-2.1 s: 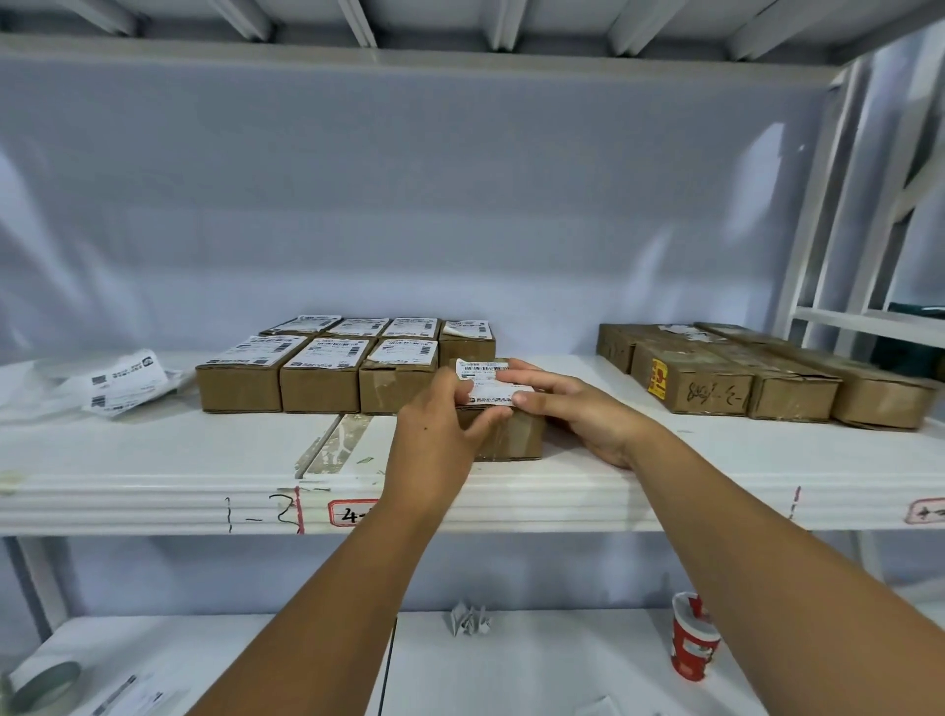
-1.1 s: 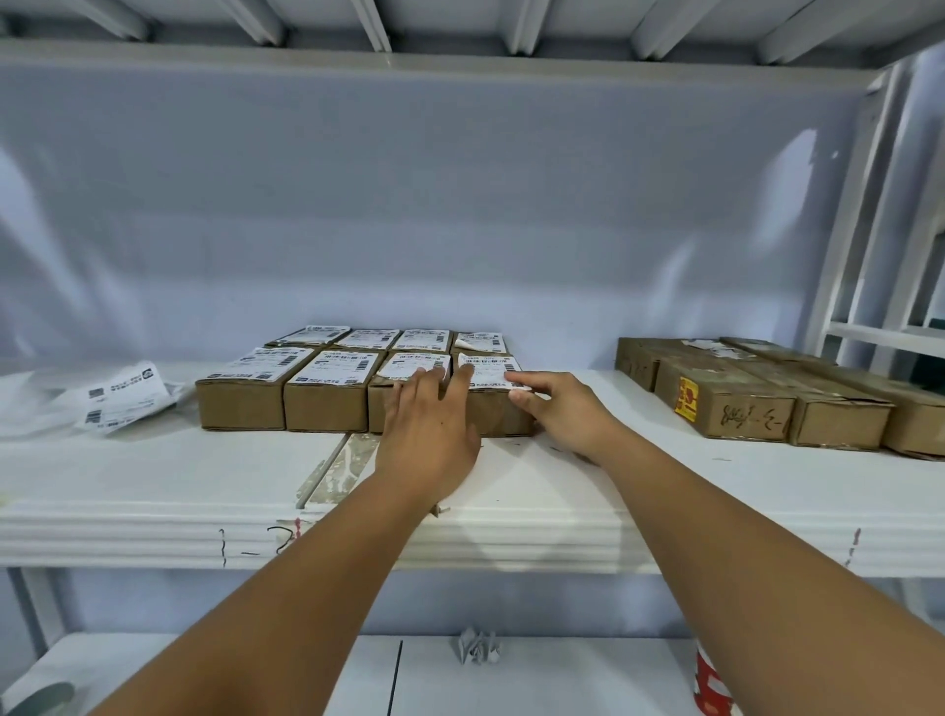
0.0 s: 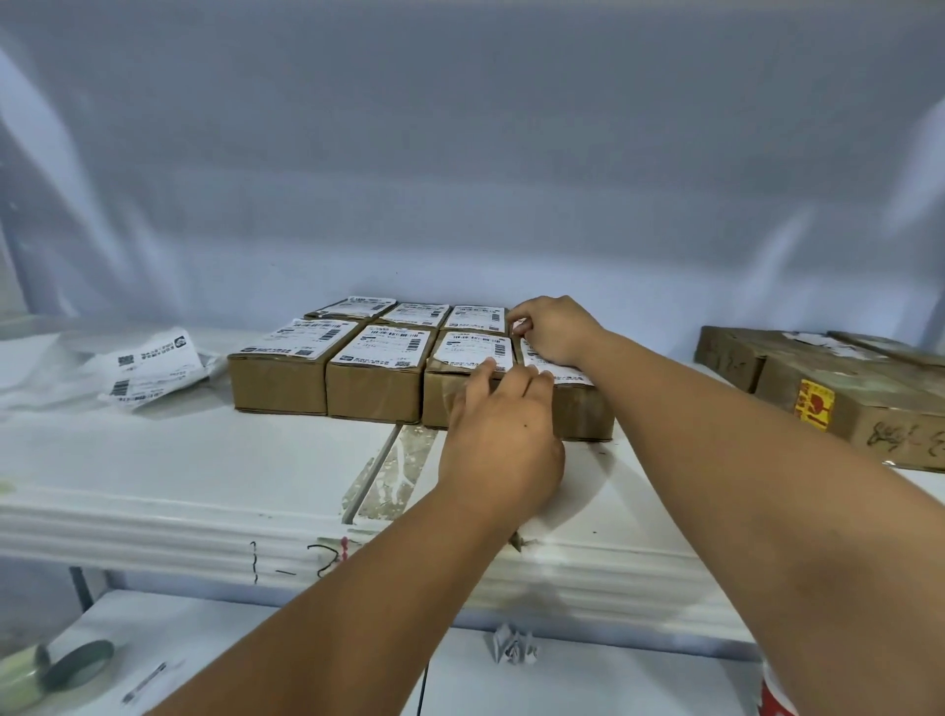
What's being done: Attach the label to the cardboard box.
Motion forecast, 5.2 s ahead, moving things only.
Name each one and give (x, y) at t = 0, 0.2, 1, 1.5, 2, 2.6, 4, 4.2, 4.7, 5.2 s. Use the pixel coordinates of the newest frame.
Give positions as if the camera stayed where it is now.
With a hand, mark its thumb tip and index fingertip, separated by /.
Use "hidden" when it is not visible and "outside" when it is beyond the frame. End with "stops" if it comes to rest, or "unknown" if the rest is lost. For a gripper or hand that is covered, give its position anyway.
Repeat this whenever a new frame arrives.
cardboard box with yellow sticker and handwriting: (856, 412) (856, 412) (856, 412) (828, 406) (679, 411) stops
white printed shipping label: (155, 365) (155, 365) (155, 365) (155, 365) (155, 365) (155, 365) (106, 314) (76, 323) (222, 221) (415, 239)
left hand: (539, 417)/(546, 357) (539, 417)/(546, 357) (576, 440)/(596, 370) (576, 440)/(593, 395) (572, 438)/(573, 427) (509, 393)/(490, 406) (90, 407)/(70, 431) (53, 399)/(83, 369) (166, 314)/(188, 265) (315, 298)/(336, 274)
right hand: (537, 327)/(505, 317) (540, 327)/(506, 316) (743, 387)/(720, 348) (819, 414)/(835, 399) (668, 417)/(672, 387) (538, 413)/(513, 390) (147, 313)/(141, 301) (132, 313)/(127, 304) (262, 276)/(244, 268) (334, 318)/(319, 288)

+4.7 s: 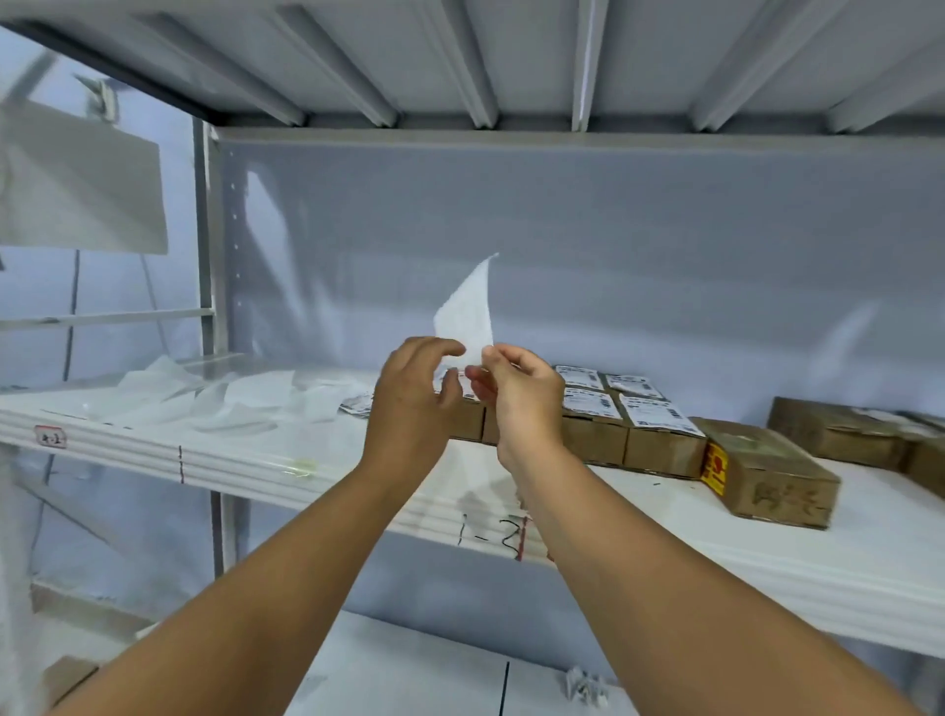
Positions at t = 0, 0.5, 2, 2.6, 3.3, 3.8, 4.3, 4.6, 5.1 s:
white printed shipping label: (467, 317) (588, 335) (568, 364) (557, 379) (545, 380) (542, 376) (552, 367) (509, 377) (557, 373)
left hand: (444, 370)/(458, 344) (536, 368)/(544, 355) (555, 433)/(556, 413) (541, 432)/(539, 397) (529, 426)/(521, 406) (516, 423)/(514, 413) (501, 420)/(517, 429) (505, 416)/(522, 430) (528, 420)/(535, 422)
right hand: (488, 350)/(486, 347) (541, 379)/(534, 362) (583, 401)/(594, 393) (558, 412)/(552, 404) (533, 426)/(533, 408) (526, 437)/(530, 423) (519, 439)/(527, 424) (532, 433)/(532, 414) (531, 422)/(539, 415)

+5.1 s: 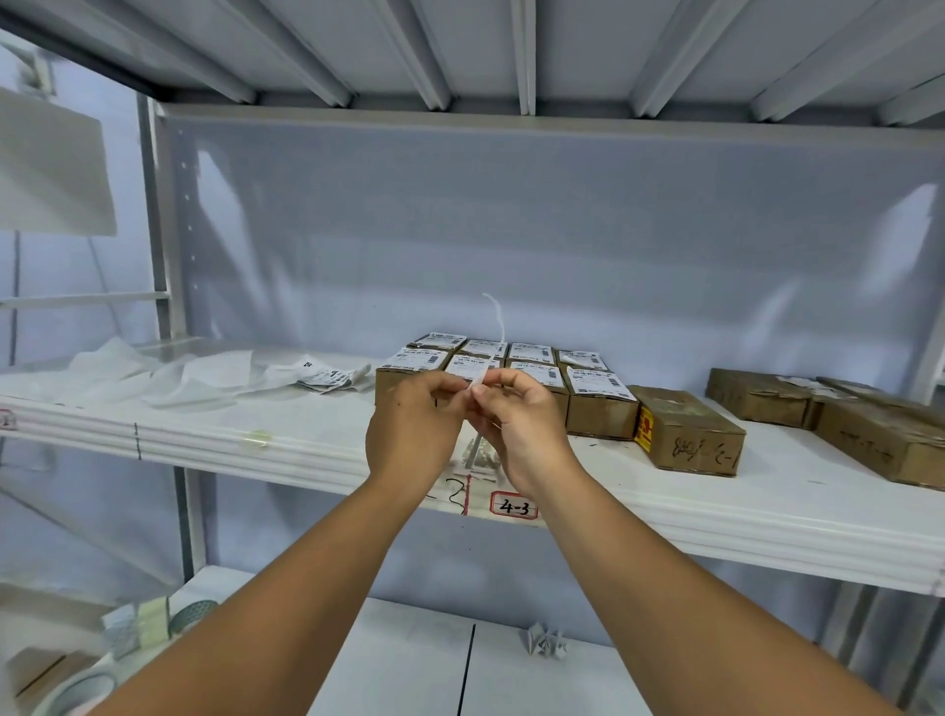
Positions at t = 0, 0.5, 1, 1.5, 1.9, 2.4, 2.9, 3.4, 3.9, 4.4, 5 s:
white printed shipping label: (495, 343) (468, 366) (442, 367) (436, 363) (465, 388) (459, 414) (456, 420) (446, 365) (440, 358) (450, 384) (439, 402)
white label backing paper: hidden hidden hidden hidden (464, 409) (469, 417) (471, 421) (480, 390) (467, 376) (480, 396) (477, 416)
left hand: (467, 385)/(474, 387) (464, 404)/(474, 412) (447, 402)/(454, 414) (438, 399)/(450, 407) (440, 401)/(456, 410) (428, 412)/(441, 419) (416, 417)/(429, 419) (425, 370)/(448, 386) (456, 396)/(445, 427) (446, 402)/(446, 407) (432, 420)/(431, 415)
right hand: (471, 388)/(477, 380) (466, 406)/(469, 394) (468, 409)/(454, 391) (439, 396)/(461, 426) (461, 394)/(469, 418) (477, 413)/(498, 428) (488, 421)/(512, 432) (498, 398)/(498, 407) (464, 372)/(465, 399) (477, 402)/(477, 408) (481, 419)/(484, 427)

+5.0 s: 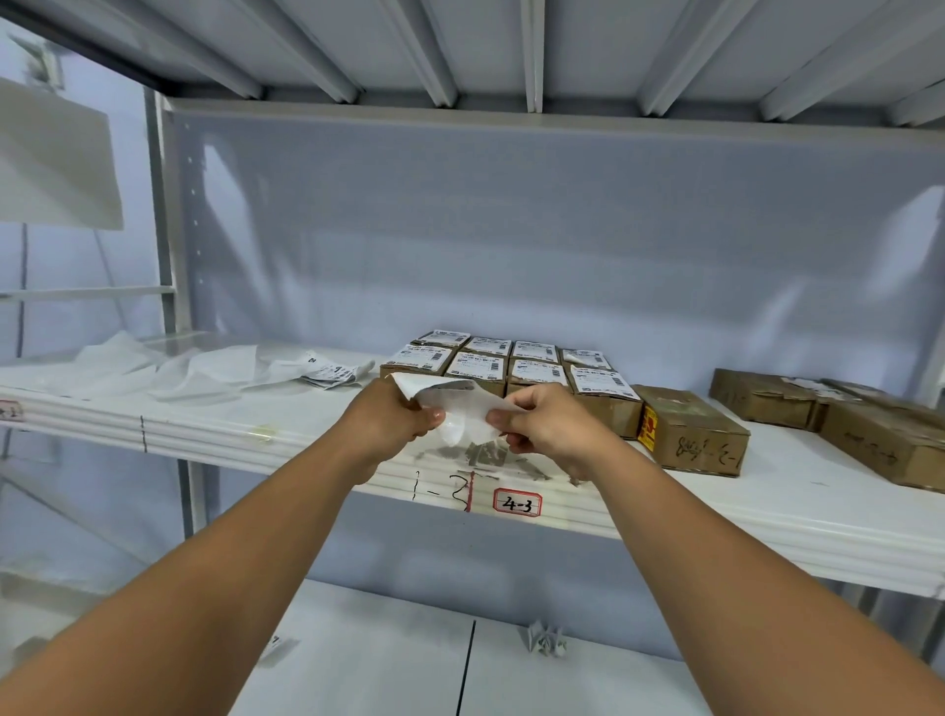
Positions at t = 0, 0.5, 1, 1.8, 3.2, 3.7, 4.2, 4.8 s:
white printed shipping label: (443, 399) (439, 415) (440, 384) (447, 348) (461, 403) (457, 407) (416, 390) (383, 380)
white label backing paper: (481, 413) (487, 440) (486, 407) (491, 377) (522, 406) (551, 420) (589, 404) (512, 387)
left hand: (436, 416)/(435, 412) (423, 431)/(414, 442) (437, 414)/(434, 418) (462, 359)/(442, 404) (433, 390)/(432, 392) (412, 386)/(409, 390) (375, 380)/(382, 372) (356, 364)/(370, 368)
right hand: (485, 416)/(488, 424) (493, 441)/(505, 447) (473, 387)/(468, 399) (504, 373)/(491, 378) (546, 371)/(557, 411) (586, 390)/(603, 428) (618, 387)/(605, 413) (542, 385)/(530, 383)

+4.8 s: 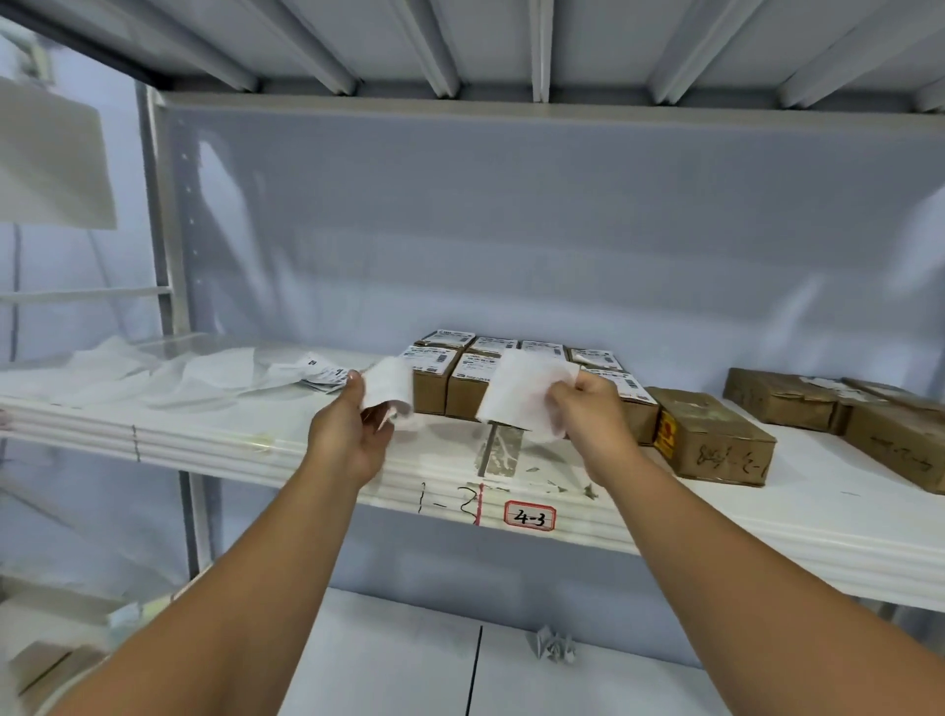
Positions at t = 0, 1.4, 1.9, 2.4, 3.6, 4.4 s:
white printed shipping label: (387, 385) (216, 338) (408, 334) (638, 373) (720, 393) (711, 393)
left hand: (359, 369)/(374, 373) (162, 316)/(216, 328) (446, 355)/(399, 320) (668, 370)/(638, 391) (718, 399)/(717, 350) (713, 410)/(706, 353)
right hand: (555, 390)/(543, 388) (293, 332)/(268, 336) (422, 321)/(426, 304) (644, 377)/(666, 362) (737, 414)/(725, 368) (732, 421)/(714, 374)

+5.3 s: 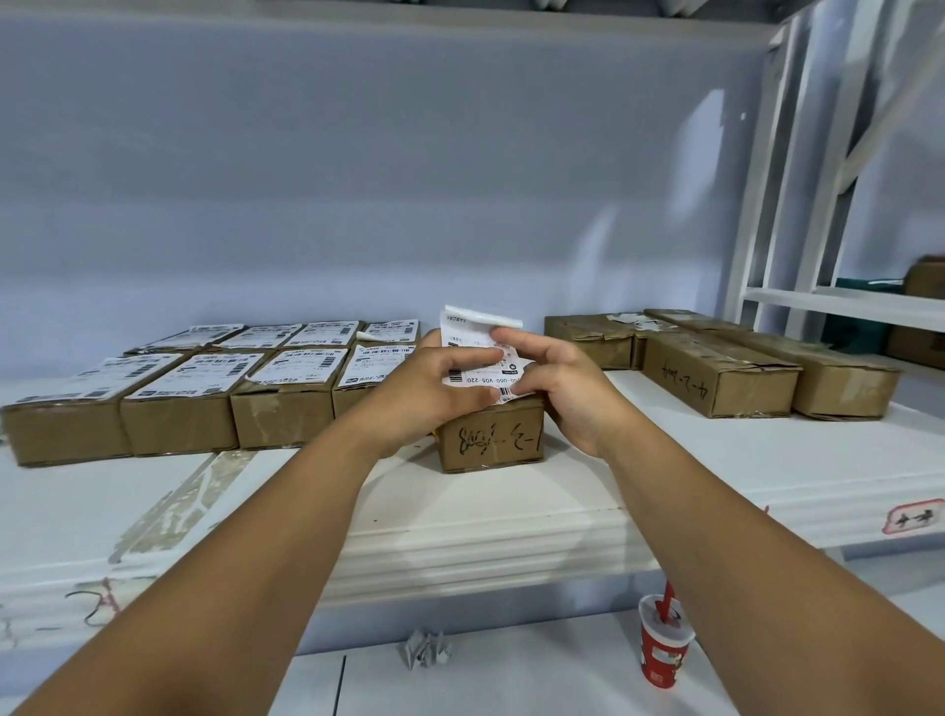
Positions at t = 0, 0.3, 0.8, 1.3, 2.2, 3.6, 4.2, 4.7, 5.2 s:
cardboard box with yellow sticker and handwriting: (492, 422) (492, 422) (492, 422) (492, 422) (492, 422) (492, 422) (496, 430) (486, 412) (489, 379)
white printed shipping label: (483, 354) (483, 357) (481, 361) (484, 366) (483, 380) (499, 387) (497, 382) (484, 378) (481, 351)
left hand: (503, 388)/(509, 351) (500, 388)/(507, 349) (500, 389)/(505, 375) (494, 377)/(494, 384) (450, 384)/(493, 382) (509, 393)/(489, 364) (516, 412)/(492, 365) (469, 351)/(454, 381) (434, 374)/(430, 368)
right hand: (514, 392)/(486, 336) (517, 392)/(483, 343) (515, 385)/(482, 356) (504, 376)/(485, 359) (506, 368)/(487, 370) (518, 386)/(491, 357) (506, 407)/(483, 363) (491, 411)/(475, 374) (471, 338)/(509, 371)

